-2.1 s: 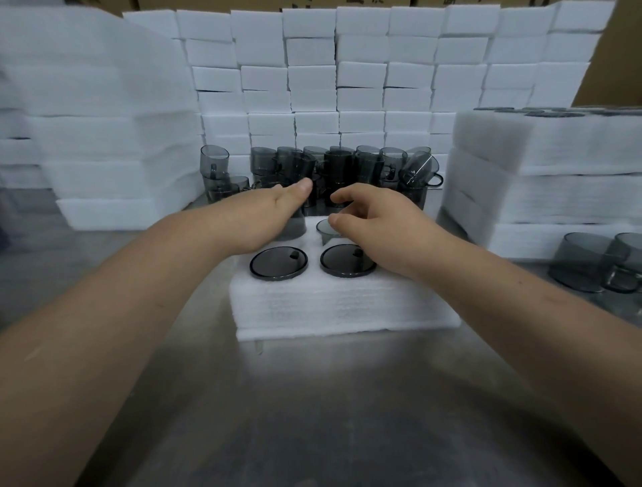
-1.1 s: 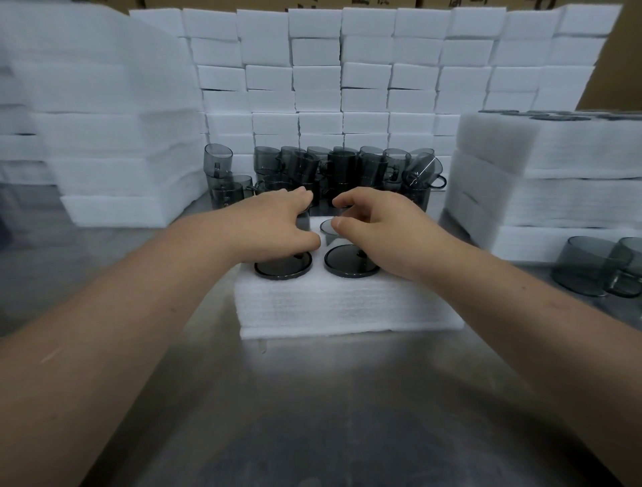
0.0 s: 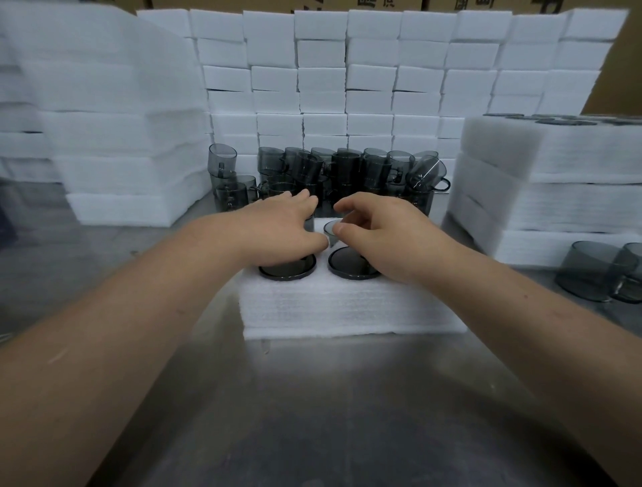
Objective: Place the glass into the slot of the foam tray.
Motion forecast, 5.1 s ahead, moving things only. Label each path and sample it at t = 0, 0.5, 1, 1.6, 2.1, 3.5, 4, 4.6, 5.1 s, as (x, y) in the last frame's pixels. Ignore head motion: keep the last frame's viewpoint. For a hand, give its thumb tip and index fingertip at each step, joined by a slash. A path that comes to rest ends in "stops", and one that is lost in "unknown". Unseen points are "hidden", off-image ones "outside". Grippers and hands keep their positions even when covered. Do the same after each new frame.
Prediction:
smoky glass mug: (305, 225) hidden hidden hidden hidden (293, 231) (296, 233) (295, 231) (298, 225)
left hand: (324, 240)/(319, 191) (330, 241)/(319, 201) (326, 239)/(317, 203) (333, 239)/(320, 202) (330, 239)/(315, 219) (308, 219)/(304, 226) (312, 218)/(299, 223) (299, 231)/(299, 239) (304, 218)/(296, 232)

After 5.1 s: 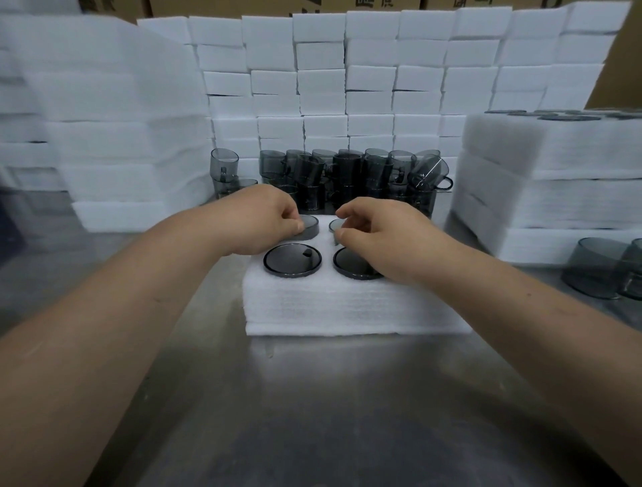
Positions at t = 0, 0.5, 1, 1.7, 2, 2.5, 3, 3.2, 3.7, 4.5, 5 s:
white foam tray filled with glass mugs: (355, 278) (354, 284) (353, 277) (365, 229) (369, 234) (369, 235) (365, 229) (364, 227) stops
smoky glass mug: (300, 228) (303, 234) (295, 228) (295, 187) (293, 193) (293, 194) (293, 188) stops
left hand: (305, 221)/(298, 235) (305, 213)/(315, 199) (280, 211)/(289, 223) (265, 163)/(276, 148) (270, 160)/(278, 144) (280, 164)/(283, 153) (275, 159)/(286, 160) (277, 157)/(285, 165) (296, 178)/(291, 162) (286, 186)/(290, 176) (281, 185)/(287, 172)
right hand: (331, 226)/(327, 210) (326, 233)/(318, 234) (325, 232)/(323, 198) (320, 192)/(358, 124) (306, 198)/(357, 141) (304, 198)/(353, 147) (303, 205)/(327, 172) (307, 253)/(313, 234) (280, 261)/(301, 213) (302, 255)/(307, 225) (294, 255)/(289, 213)

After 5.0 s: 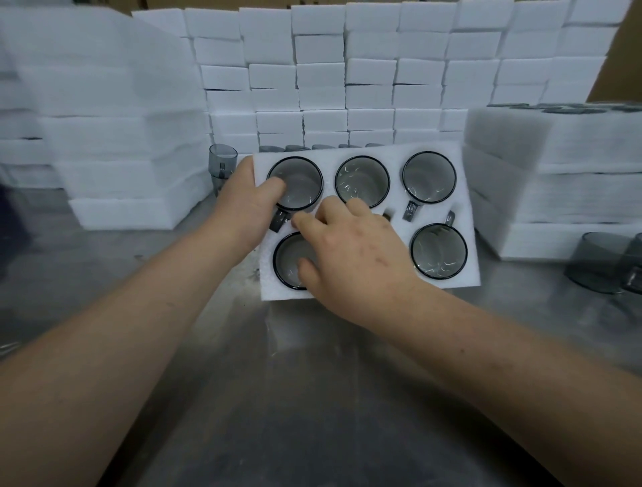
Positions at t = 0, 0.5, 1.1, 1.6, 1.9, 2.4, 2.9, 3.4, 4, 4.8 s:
white foam tray filled with glass mugs: (366, 221) (366, 221) (367, 222) (368, 220) (367, 222) (365, 225) (368, 252) (365, 268) stops
smoky glass mug: (296, 184) (296, 184) (295, 185) (294, 186) (295, 187) (295, 185) (295, 206) (296, 215) (298, 226) (299, 226)
left hand: (283, 181)/(288, 167) (282, 183)/(284, 177) (283, 180)/(289, 168) (273, 187)/(282, 160) (276, 186)/(280, 156) (322, 160)/(287, 159) (279, 177)/(306, 195) (312, 211)/(320, 217) (268, 187)/(275, 192) (341, 192)/(328, 192)
right hand: (298, 251)/(291, 209) (303, 256)/(276, 197) (303, 250)/(288, 214) (308, 257)/(293, 221) (363, 152)/(367, 103) (415, 161)/(423, 167) (402, 176)/(418, 197) (414, 184)/(423, 207) (366, 215)/(370, 207) (365, 222)/(372, 220)

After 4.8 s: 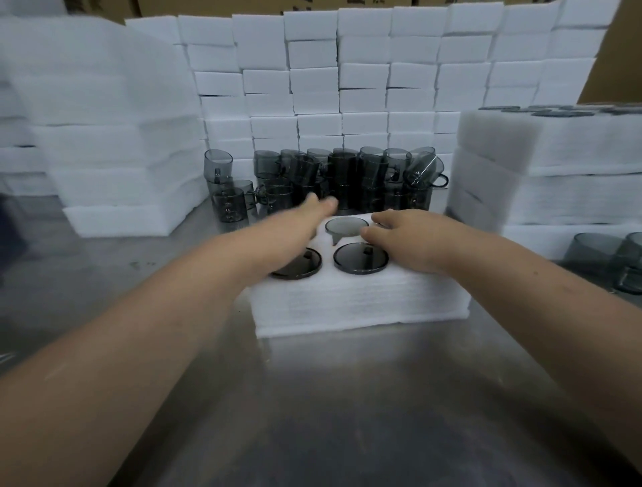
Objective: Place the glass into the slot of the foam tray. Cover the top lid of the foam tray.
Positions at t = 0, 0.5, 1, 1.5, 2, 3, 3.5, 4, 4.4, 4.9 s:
white foam tray filled with glass mugs: (359, 273) (358, 276) (367, 267) (339, 260) stops
empty white foam tray: (100, 54) (100, 54) (100, 54) (100, 54) (100, 54) hidden hidden hidden (324, 133) (344, 204)
smoky glass mug: (294, 231) (295, 231) (303, 223) (283, 219) (284, 225) (288, 213) stops
left hand: (334, 197)/(322, 196) (293, 238)/(290, 251) (294, 227)/(298, 237) (262, 223)/(273, 230) (273, 221)/(266, 226) unknown
right hand: (358, 226)/(367, 224) (305, 204)/(313, 198) (210, 394)/(208, 381) (247, 316)/(247, 321) (327, 238)/(339, 249) unknown

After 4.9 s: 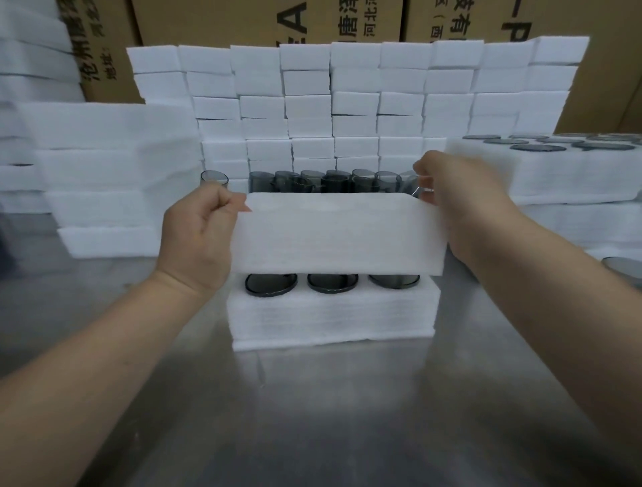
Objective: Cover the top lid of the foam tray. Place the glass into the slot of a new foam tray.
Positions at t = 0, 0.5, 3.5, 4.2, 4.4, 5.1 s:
empty white foam tray: (336, 233) (333, 242) (361, 336) (346, 330) stops
smoky glass mug: (273, 220) (273, 220) (273, 220) hidden hidden (258, 210)
left hand: (231, 203)/(246, 211) (218, 199)/(245, 223) (255, 311)/(284, 286) (268, 205)/(278, 200) (275, 208)/(274, 212) (269, 189)/(263, 203)
right hand: (410, 162)/(411, 172) (403, 181)/(419, 183) (445, 290)/(430, 280) (284, 374)/(300, 357) (289, 366)/(295, 351) (289, 359)/(297, 348)

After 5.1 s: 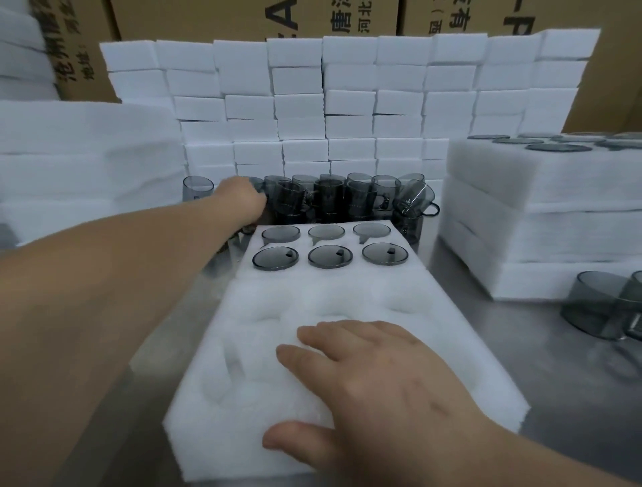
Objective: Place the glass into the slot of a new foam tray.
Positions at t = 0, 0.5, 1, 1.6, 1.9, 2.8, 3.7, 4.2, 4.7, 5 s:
smoky glass mug: (244, 219) (282, 219) (309, 262) (289, 278) (299, 276) (298, 294) (263, 279) (255, 290) (273, 259) (301, 283)
left hand: (257, 195)/(250, 211) (291, 173)/(284, 198) (332, 218)/(315, 244) (320, 250)/(310, 262) (318, 243)/(301, 264) (324, 246)/(299, 268) (303, 243)/(285, 233) (296, 259)/(281, 252) (294, 224)/(288, 224) (334, 234)/(313, 230)
right hand: (265, 422)/(282, 391) (300, 324)/(273, 302) (352, 243)/(338, 201) (317, 269)/(309, 228) (323, 269)/(319, 233) (307, 299)/(294, 268) (311, 287)/(309, 253) (312, 294)/(308, 266) (311, 292)/(307, 256) (316, 277)/(319, 205)

